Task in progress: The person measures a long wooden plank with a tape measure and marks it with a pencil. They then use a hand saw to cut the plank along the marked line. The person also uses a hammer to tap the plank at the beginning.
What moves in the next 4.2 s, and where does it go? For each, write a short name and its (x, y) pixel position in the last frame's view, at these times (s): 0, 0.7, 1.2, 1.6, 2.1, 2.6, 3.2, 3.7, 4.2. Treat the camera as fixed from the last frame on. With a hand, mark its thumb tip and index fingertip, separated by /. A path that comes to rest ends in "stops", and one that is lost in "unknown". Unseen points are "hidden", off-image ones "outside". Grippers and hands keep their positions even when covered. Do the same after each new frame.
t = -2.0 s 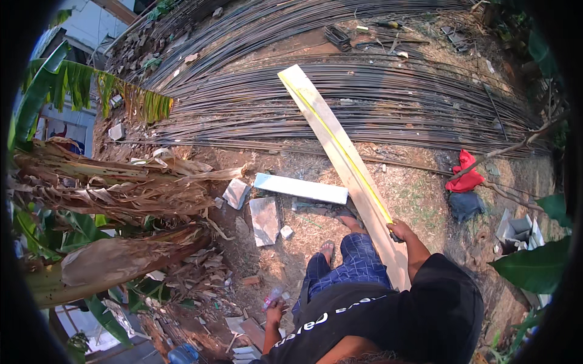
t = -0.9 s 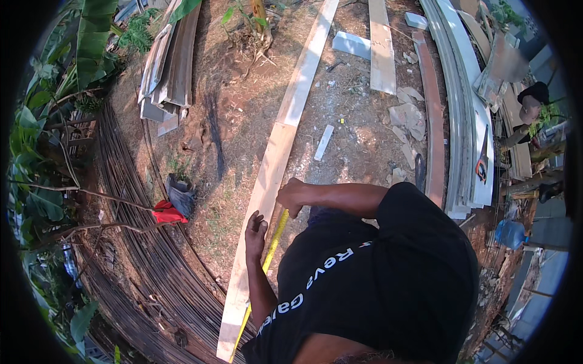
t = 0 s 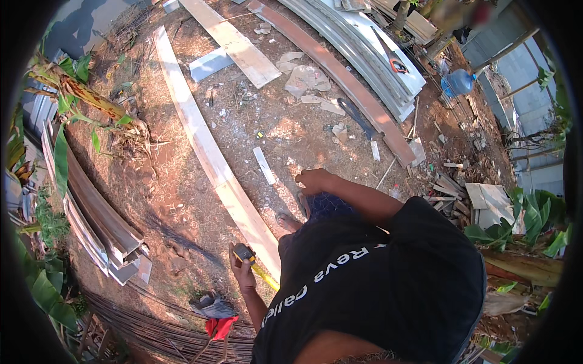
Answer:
yellow and black tape measure: (243, 253) (212, 193) (235, 167) (232, 167) (232, 167) (233, 158) (227, 123) (221, 84) (255, 68)
pink and white marking pencil: hidden hidden hidden hidden hidden (375, 132) (362, 104) (384, 90) (392, 80)
left hand: (248, 259)/(231, 244) (213, 197)/(202, 189) (240, 168)/(222, 161) (235, 166)/(220, 161) (236, 167)/(220, 161) (239, 161)/(221, 154) (230, 121)/(212, 120) (226, 83)/(210, 80) (264, 70)/(240, 61)
right hand: (304, 196)/(301, 184) (346, 170)/(341, 172) (319, 154)/(317, 153) (314, 156)/(313, 150) (321, 160)/(318, 154) (373, 135)/(370, 136) (358, 104)/(359, 108) (380, 89)/(381, 93) (389, 79)/(390, 81)

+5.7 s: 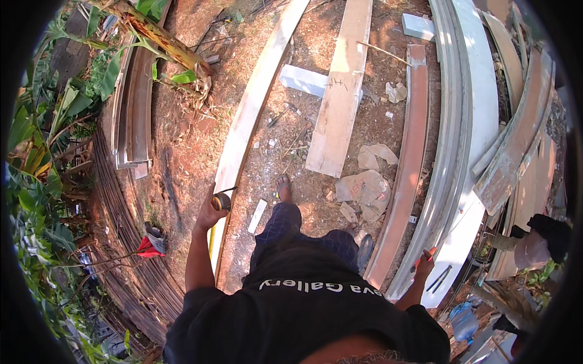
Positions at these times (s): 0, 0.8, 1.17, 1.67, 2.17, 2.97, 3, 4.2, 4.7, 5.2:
yellow and black tape measure: (220, 202) (201, 118) (208, 68) (238, 10) outside (284, 13) (284, 15) (290, 19) (294, 25) (294, 26)
hand saw with orange handle: (424, 259) (380, 151) (345, 46) outside outside outside outside outside hidden hidden
pink and white marking pencil: (428, 256) (387, 149) (355, 54) outside outside outside outside hidden hidden hidden
left hand: (226, 213)/(214, 183) (203, 123)/(199, 106) (210, 70)/(207, 61) (240, 10)/(235, 7) outside (289, 11)/(280, 13) (289, 12)/(280, 13) (288, 38)/(289, 42) (291, 33)/(291, 32) (292, 32)/(294, 31)
right hand: (422, 256)/(423, 251) (375, 146)/(378, 143) (344, 55)/(343, 54) outside outside outside outside (294, 18)/(291, 21) (298, 22)/(295, 25) (297, 23)/(294, 26)

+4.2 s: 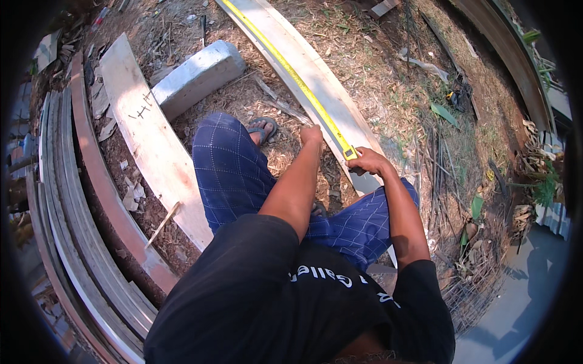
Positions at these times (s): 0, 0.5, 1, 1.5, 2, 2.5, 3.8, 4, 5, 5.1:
yellow and black tape measure: (353, 158) (347, 164) (348, 162) (346, 161) (345, 161) (349, 172) (364, 196) stops
pink and white marking pencil: hidden hidden hidden hidden hidden (349, 164) (363, 181) (376, 171) (367, 188) (361, 181)
left hand: (320, 124)/(315, 122) (339, 147)/(342, 150) (341, 153)/(341, 158) (339, 152)/(339, 158) (338, 153)/(337, 159) (341, 163)/(341, 168) (353, 184)/(353, 190) stops
right hand: (348, 166)/(351, 160) (340, 169)/(343, 162) (342, 168)/(344, 162) (341, 167)/(342, 164) (341, 168)/(342, 166) (346, 177)/(351, 177) (361, 193)/(368, 192) (371, 174)/(375, 180) (363, 170)/(361, 164) (360, 171)/(358, 164)

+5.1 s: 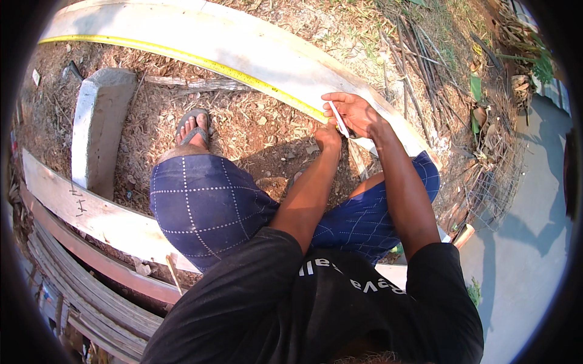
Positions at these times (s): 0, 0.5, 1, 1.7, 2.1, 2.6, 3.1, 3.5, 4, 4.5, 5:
yellow and black tape measure: (346, 131) (340, 125) (360, 127) (360, 128) (359, 125) (359, 126) (350, 125) (353, 128) (355, 129) (347, 128) (352, 124)
pink and white marking pencil: (339, 119) (348, 111) (335, 136) (331, 135) (330, 136) (331, 137) (342, 110) (358, 101) (353, 109) (342, 116) (332, 127)
right hand: (332, 108)/(324, 100) (330, 111)/(330, 115) (327, 134)/(328, 126) (325, 133)/(327, 127) (321, 132)/(327, 128) (322, 133)/(324, 128) (334, 112)/(330, 112) (373, 73)/(357, 104) (366, 75)/(348, 86) (340, 118)/(337, 115) (335, 129)/(334, 125)

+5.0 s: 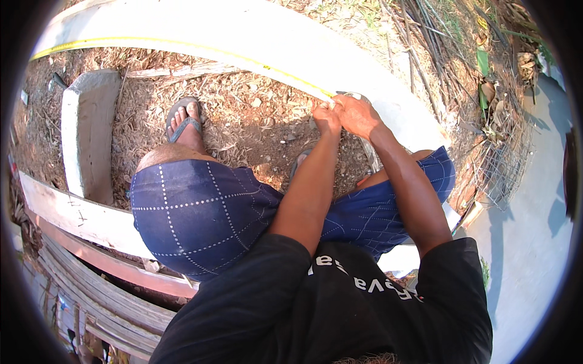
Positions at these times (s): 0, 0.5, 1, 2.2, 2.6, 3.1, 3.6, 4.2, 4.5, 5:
yellow and black tape measure: (355, 99) (358, 101) (358, 102) (359, 101) (360, 105) (366, 83) (347, 57) (337, 56) (330, 55) (296, 36)
pink and white marking pencil: (333, 104) hidden hidden hidden (348, 81) (351, 56) hidden hidden hidden hidden
left hand: (324, 99)/(331, 100) (318, 103)/(330, 100) (326, 102)/(332, 99) (329, 99)/(335, 103) (343, 96)/(345, 99) (334, 56)/(332, 51) (240, 12)/(256, 10) (212, 16)/(225, 11) (215, 17)/(226, 13) outside
right hand: (337, 106)/(336, 101) (332, 109)/(328, 100) (330, 106)/(327, 102) (336, 103)/(333, 96) (346, 88)/(347, 82) (348, 80)/(334, 49) (349, 51)/(344, 58) (348, 57)/(345, 59) (345, 57)/(345, 62) (315, 47)/(311, 45)

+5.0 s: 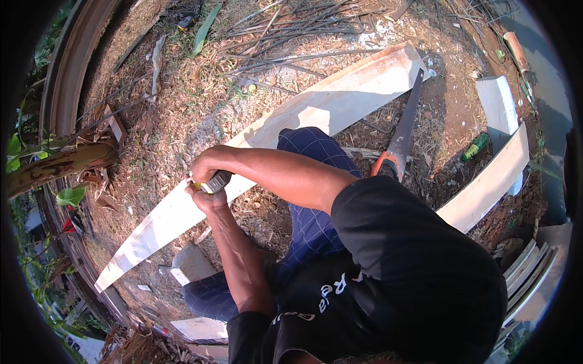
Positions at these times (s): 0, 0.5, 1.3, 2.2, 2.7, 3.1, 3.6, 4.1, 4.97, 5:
yellow and black tape measure: (213, 181) (233, 190) (257, 191) (264, 204) (274, 190) (256, 194) (254, 203) (262, 203) (266, 201) (266, 200)
hand saw with orange handle: (401, 136) (401, 136) (421, 158) (418, 167) stops
pink and white marking pencil: hidden (288, 61) (389, 177) (394, 131) (354, 142) (397, 99) (398, 103) (382, 128) (356, 128) (356, 125)
left hand: (186, 188)/(193, 168) (212, 165)/(227, 164) (264, 172)/(270, 180) (284, 193)/(282, 190) (292, 176)/(292, 178) (275, 180)/(271, 185) (264, 182)/(257, 190) (268, 184)/(261, 190) stops
right hand: (209, 193)/(215, 184) (286, 79)/(288, 79) (386, 183)/(394, 181) (381, 132)/(380, 134) (346, 135)/(342, 138) (391, 95)/(390, 100) (389, 99)/(386, 107) (374, 129)/(372, 135) (349, 128)/(349, 135) (348, 127)/(348, 133)

